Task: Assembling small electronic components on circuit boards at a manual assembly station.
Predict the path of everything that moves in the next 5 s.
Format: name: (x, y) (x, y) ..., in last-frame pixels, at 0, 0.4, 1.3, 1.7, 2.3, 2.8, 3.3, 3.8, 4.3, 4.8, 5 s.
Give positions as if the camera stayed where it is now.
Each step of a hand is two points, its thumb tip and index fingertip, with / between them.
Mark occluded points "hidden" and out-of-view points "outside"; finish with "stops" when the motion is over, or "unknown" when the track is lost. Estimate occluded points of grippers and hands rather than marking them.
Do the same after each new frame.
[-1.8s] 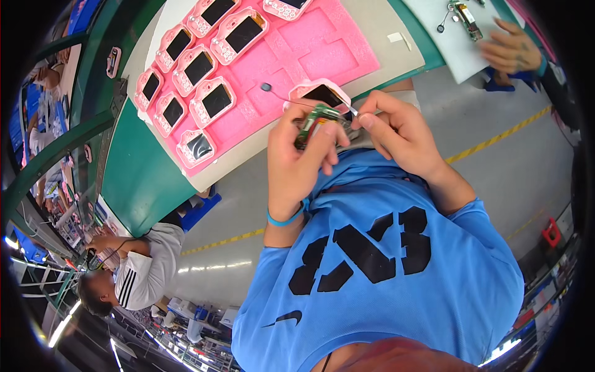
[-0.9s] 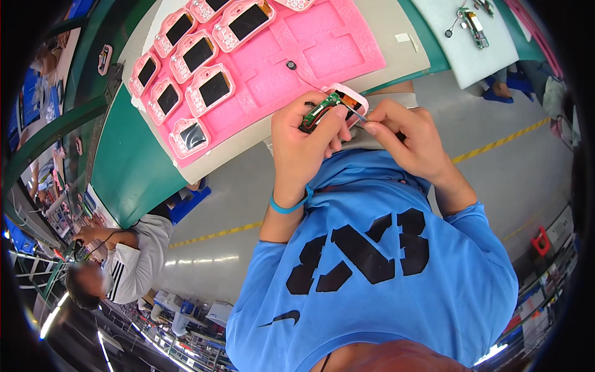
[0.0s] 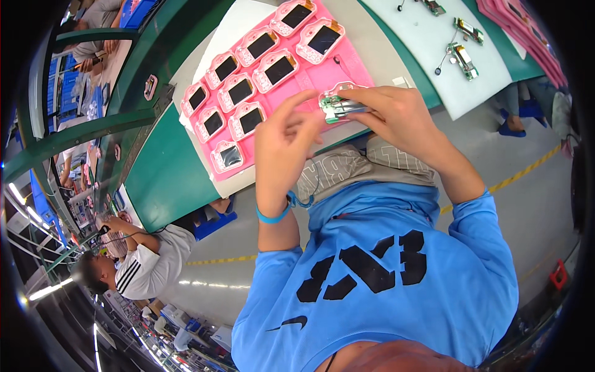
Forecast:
metal tweezers: (353, 108) (349, 105) (389, 89) (476, 61) (318, 174) (332, 119) (368, 126) (371, 120) (348, 134) stops
pink casing with screen: (341, 102) (338, 104) (191, 27) (185, 43) stops
green circuit board with battery: (338, 105) (336, 106) (191, 25) (185, 42) stops
pink casing with screen: (248, 120) (248, 120) (248, 120) (248, 120) (248, 120) (298, 121) (332, 116) stops
green circuit board with battery: (464, 61) (464, 61) (464, 61) (463, 66) (287, 184) (258, 199) (317, 115) (312, 123) stops
left hand: (325, 109)/(324, 94) (340, 124)/(324, 89) (187, 37)/(183, 42) (199, 45)/(198, 38) (286, 176)/(299, 165) (258, 189)/(270, 188) (344, 117)/(332, 109) (332, 121)/(320, 113) (330, 125)/(315, 108) stops
right hand: (357, 118)/(348, 98) (357, 114)/(346, 94) (394, 95)/(395, 83) (467, 69)/(471, 63) (323, 175)/(313, 165) (337, 127)/(324, 112) (360, 137)/(347, 104) (369, 132)/(356, 124) (358, 141)/(351, 152) stops

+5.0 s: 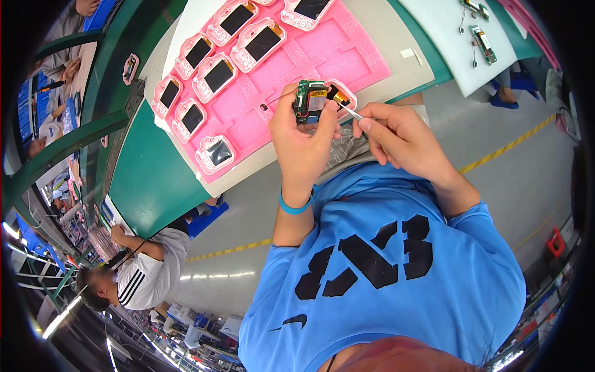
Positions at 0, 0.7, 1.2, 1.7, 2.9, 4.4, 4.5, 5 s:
metal tweezers: (352, 113) (358, 114) (361, 121) (360, 120) (362, 121) (354, 101) (355, 102) (353, 89)
green circuit board with battery: (311, 101) (326, 119) (325, 125) (324, 124) (326, 123) (332, 102) (333, 102) (336, 92)
left hand: (332, 104)/(317, 87) (337, 123)/(340, 112) (338, 127)/(342, 118) (338, 126)/(342, 121) (338, 122)/(344, 116) (338, 126)/(296, 94) (338, 119)/(303, 86) (336, 113)/(312, 96)
right hand: (364, 122)/(357, 135) (372, 129)/(366, 131) (376, 132)/(370, 126) (377, 129)/(369, 125) (376, 128)/(368, 120) (369, 102)/(332, 84) (371, 99)/(334, 85) (358, 97)/(331, 69)

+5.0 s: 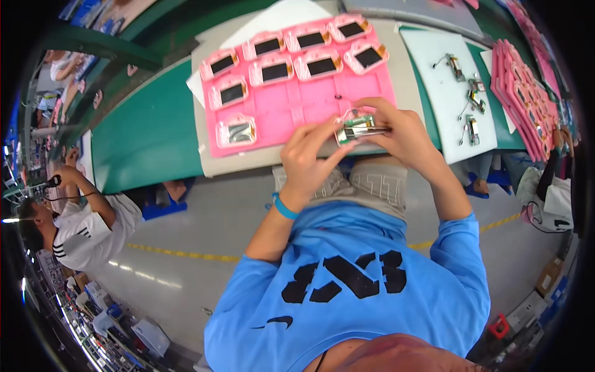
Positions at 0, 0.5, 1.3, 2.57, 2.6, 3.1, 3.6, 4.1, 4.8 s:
metal tweezers: (368, 132) (386, 115) (467, 145) (397, 151) (397, 153) (389, 148) (379, 146) (378, 148) (375, 158)
pink casing with screen: (359, 127) outside (250, 16) stops
green circuit board with battery: (359, 127) outside (250, 15) stops
pink casing with screen: (237, 132) (237, 132) (237, 132) (375, 128) (376, 128) (376, 129) (376, 130) (374, 131) (367, 138)
green circuit board with battery: (472, 129) (472, 129) (455, 139) (363, 119) (362, 120) (353, 122) (352, 123) (350, 124) (352, 148)
left hand: (347, 146)/(337, 124) outside (383, 227)/(398, 193) (379, 132)/(372, 126) (382, 133)/(375, 126) (372, 132)/(367, 120) (370, 133)/(367, 119) (367, 133)/(364, 118) (360, 150)/(361, 142)
right hand: (369, 140)/(360, 111) (385, 122)/(386, 114) (452, 143)/(455, 142) (393, 151)/(388, 133) (392, 154)/(387, 136) (403, 155)/(385, 178) (389, 157)/(378, 184) (386, 156)/(378, 182) (382, 168)/(380, 185)

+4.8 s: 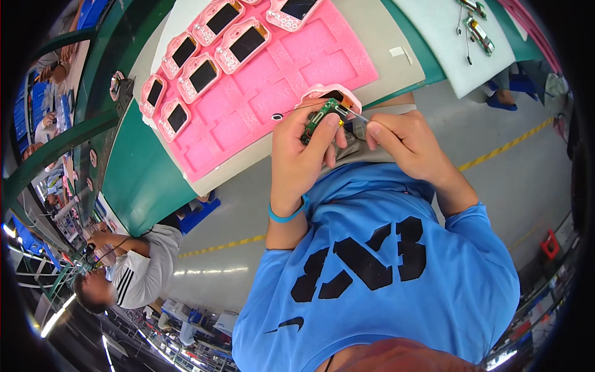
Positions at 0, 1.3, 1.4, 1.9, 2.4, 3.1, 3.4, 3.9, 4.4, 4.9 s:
metal tweezers: (359, 116) (363, 120) (363, 121) (364, 123) (362, 121) (409, 80) (347, 95) (367, 85) (358, 97) (349, 85)
pink casing with screen: (337, 100) (341, 105) (341, 105) (343, 107) (345, 108) (343, 88) (333, 95) stops
green circuit board with battery: (322, 119) (326, 122) (327, 122) (328, 123) (329, 123) (333, 95) (327, 99) (335, 92) (330, 99) (326, 98)
right hand: (371, 128)/(377, 147) (378, 131)/(388, 150) (379, 131)/(388, 150) (378, 136)/(388, 152) (378, 137)/(388, 155) (398, 107)/(384, 102) (353, 94)/(324, 71) (368, 92)/(335, 70) (370, 96)/(339, 80) (364, 92)/(336, 75)

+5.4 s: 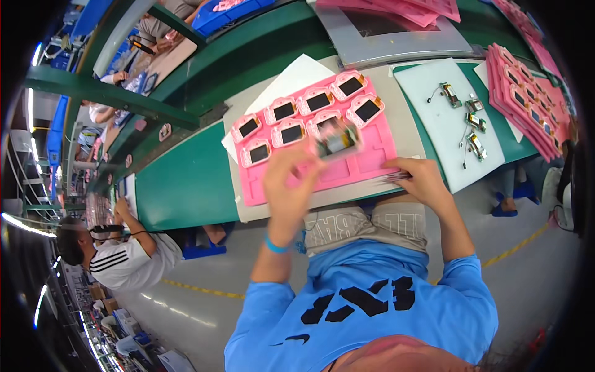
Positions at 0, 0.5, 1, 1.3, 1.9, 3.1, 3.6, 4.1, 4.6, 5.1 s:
metal tweezers: (396, 176) (394, 115) (401, 147) (458, 145) (423, 196) (422, 168) (397, 171) (391, 170) (392, 173) (390, 178)
pink casing with screen: (336, 141) (257, 70) (268, 85) stops
green circuit board with battery: (336, 140) (256, 69) (268, 84) stops
pink casing with screen: (365, 111) (365, 111) (379, 154) (376, 156) (377, 156) (392, 159) (389, 164) (388, 159) stops
green circuit board with battery: (476, 146) (476, 146) (476, 146) (476, 146) (408, 176) (382, 151) (372, 151) (374, 149) (372, 164) (371, 169)
left hand: (324, 164)/(315, 157) (248, 81)/(245, 78) (371, 171)/(361, 141) (374, 172)/(367, 140) (405, 200)/(415, 183) (393, 160)/(384, 150) (385, 156)/(379, 144) (382, 159)/(378, 146) (374, 171)/(374, 161) (375, 173)/(377, 164)
right hand: (395, 177)/(389, 161) (389, 127)/(391, 119) (395, 152)/(399, 153) (444, 151)/(449, 147) (406, 196)/(420, 183) (425, 179)/(415, 190) (405, 182)/(397, 197) (397, 179)/(390, 195) (397, 184)/(392, 199) (396, 189)/(392, 194)

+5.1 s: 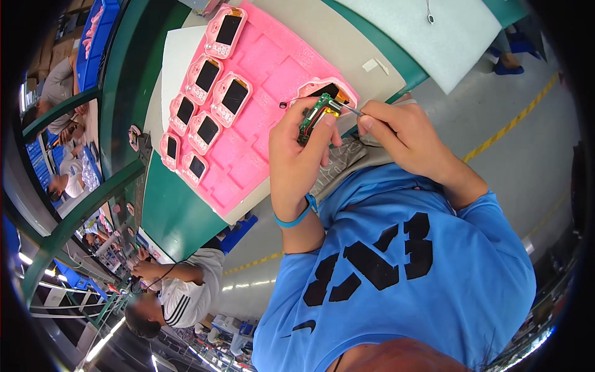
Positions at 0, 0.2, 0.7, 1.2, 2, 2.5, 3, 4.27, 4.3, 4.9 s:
metal tweezers: (353, 111) (353, 111) (352, 114) (367, 117) (338, 100) (355, 84) (351, 99) (369, 141) (368, 157) (348, 165)
pink casing with screen: (331, 95) (332, 96) (333, 99) (338, 93) (326, 97) (326, 86) (147, 53) (148, 83) stops
green circuit board with battery: (318, 116) (319, 117) (320, 118) (336, 99) (323, 99) (326, 85) (145, 51) (148, 82) stops
green circuit board with battery: hidden hidden (460, 14) (460, 14) (460, 14) (460, 14) (460, 14) (351, 140) (345, 146) (297, 189)
left hand: (328, 117)/(327, 101) (330, 119)/(331, 104) (332, 119)/(333, 108) (327, 97)/(334, 91) (329, 120)/(297, 87) (324, 113)/(304, 101) (142, 70)/(140, 71) (364, 180)/(358, 157) (358, 176)/(355, 157) (293, 184)/(294, 185)
right hand: (367, 123)/(367, 129) (368, 125)/(369, 131) (368, 129)/(370, 137) (383, 124)/(374, 121) (346, 101)/(331, 89) (355, 87)/(333, 65) (358, 105)/(342, 90) (372, 159)/(372, 154) (369, 166)/(367, 160) (346, 173)/(339, 166)

